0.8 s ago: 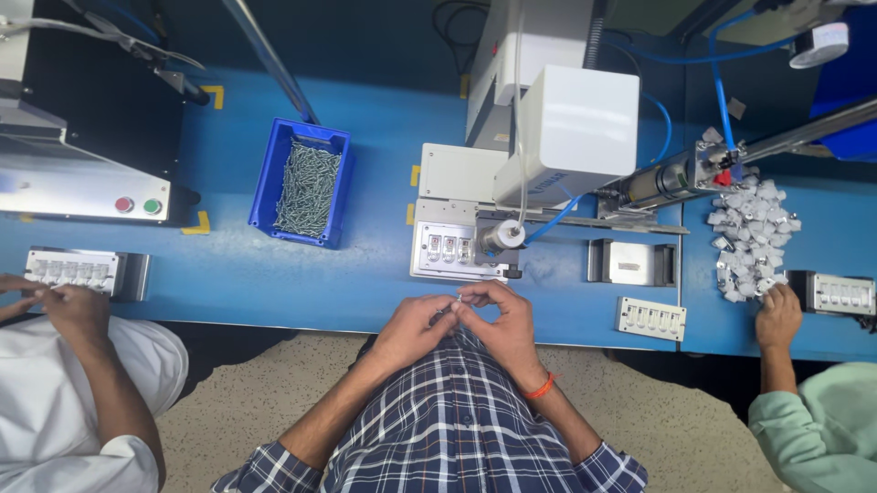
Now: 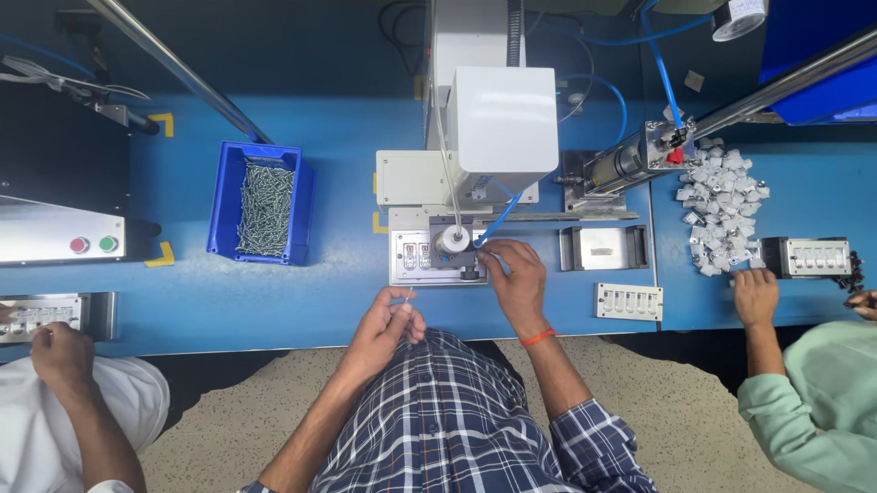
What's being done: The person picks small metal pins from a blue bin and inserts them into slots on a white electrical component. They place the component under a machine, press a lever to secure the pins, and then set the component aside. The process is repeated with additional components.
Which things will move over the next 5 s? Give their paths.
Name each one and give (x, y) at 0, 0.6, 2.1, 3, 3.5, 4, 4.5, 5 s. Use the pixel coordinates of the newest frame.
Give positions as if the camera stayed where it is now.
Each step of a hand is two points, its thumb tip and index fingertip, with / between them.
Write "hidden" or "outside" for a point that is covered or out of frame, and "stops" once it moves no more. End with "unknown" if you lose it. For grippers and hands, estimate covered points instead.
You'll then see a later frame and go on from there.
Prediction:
small bunch of metal pins: (400, 307) (406, 311) (397, 309) (437, 307) (411, 306) (404, 312) (404, 309) (406, 317)
single metal pin: (480, 251) (486, 253) hidden (457, 304) (500, 266) (498, 261) (495, 257) (421, 310)
left hand: (408, 305)/(417, 296) (415, 308)/(426, 306) (408, 301)/(418, 297) (452, 305)/(458, 310) (419, 308)/(431, 299) (414, 309)/(419, 305) (412, 305)/(425, 297) (416, 311)/(430, 309)
right hand: (482, 255)/(485, 249) (483, 265)/(487, 256) (479, 259)/(482, 254) (459, 313)/(458, 299) (485, 261)/(486, 256) (488, 258)/(490, 248) (489, 264)/(492, 256) (426, 310)/(418, 300)

